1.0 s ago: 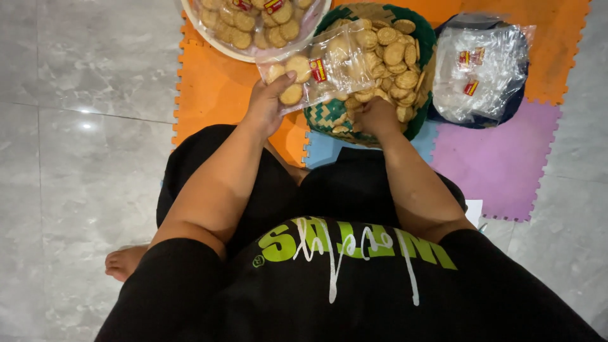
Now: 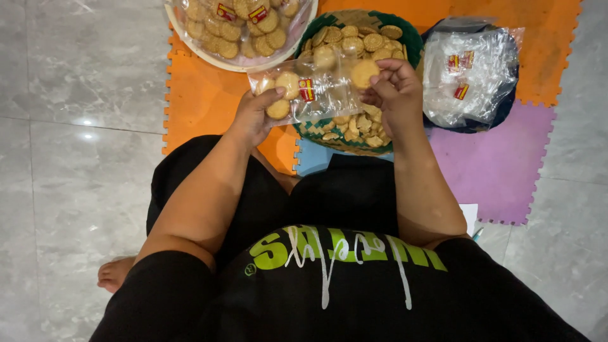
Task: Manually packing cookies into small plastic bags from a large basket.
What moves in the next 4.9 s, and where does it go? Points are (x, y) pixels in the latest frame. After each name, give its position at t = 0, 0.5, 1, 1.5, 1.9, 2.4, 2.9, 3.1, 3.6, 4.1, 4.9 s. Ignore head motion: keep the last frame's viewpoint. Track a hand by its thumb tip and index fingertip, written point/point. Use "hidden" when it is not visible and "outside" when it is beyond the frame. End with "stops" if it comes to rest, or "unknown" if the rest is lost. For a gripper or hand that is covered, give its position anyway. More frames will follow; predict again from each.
clear plastic cookie bag with red label: (304, 89) (312, 97) (314, 99) (316, 97) (317, 98) (315, 98) (300, 80) (301, 77) (296, 71) (302, 82) (302, 86)
round golden cookie: (365, 73) (332, 106) (324, 107) (319, 104) (309, 108) (304, 109) (290, 95) (292, 93) (288, 89) (293, 97) (293, 100)
left hand: (279, 92)/(283, 87) (293, 97)/(286, 91) (297, 100)/(289, 90) (303, 107)/(293, 94) (300, 101)/(291, 92) (300, 104)/(291, 92) (274, 85)/(277, 83) (275, 87)/(279, 83) (270, 83)/(274, 80) (287, 90)/(277, 83) (280, 94)/(280, 86)
right hand: (375, 79)/(381, 64) (335, 103)/(336, 89) (331, 115)/(329, 95) (331, 113)/(331, 88) (333, 115)/(331, 101) (336, 119)/(329, 104) (371, 97)/(369, 95) (351, 116)/(352, 116) (347, 97)/(356, 95) (337, 98)/(349, 82) (372, 73)/(387, 62)

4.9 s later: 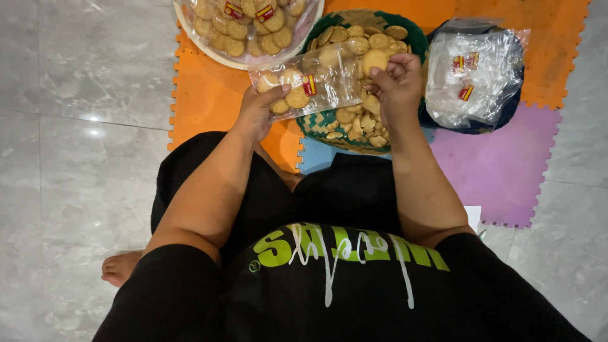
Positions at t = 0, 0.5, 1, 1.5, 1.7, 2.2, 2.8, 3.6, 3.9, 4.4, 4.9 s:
clear plastic cookie bag with red label: (306, 83) (306, 86) (311, 92) (311, 92) (312, 95) (316, 99) (316, 94) (307, 78) stops
round golden cookie: (297, 97) (297, 99) (301, 103) (300, 103) (301, 106) (304, 110) (308, 106) (299, 95) stops
round golden cookie: (374, 63) (361, 70) (356, 84) (340, 94) (338, 100) (324, 96) (320, 86) (313, 76) stops
left hand: (284, 90)/(284, 82) (286, 90)/(285, 83) (290, 94)/(288, 88) (293, 94)/(284, 86) (294, 96)/(285, 88) (302, 103)/(292, 94) (303, 101)/(296, 92) (293, 87)/(285, 83) stops
right hand: (378, 71)/(393, 60) (368, 78)/(376, 62) (365, 81)/(369, 74) (352, 100)/(356, 83) (350, 105)/(352, 97) (337, 114)/(333, 89) (335, 95)/(341, 76) (343, 96)/(352, 85) (355, 94)/(360, 86) (343, 95)/(350, 96) (349, 93)/(355, 94)

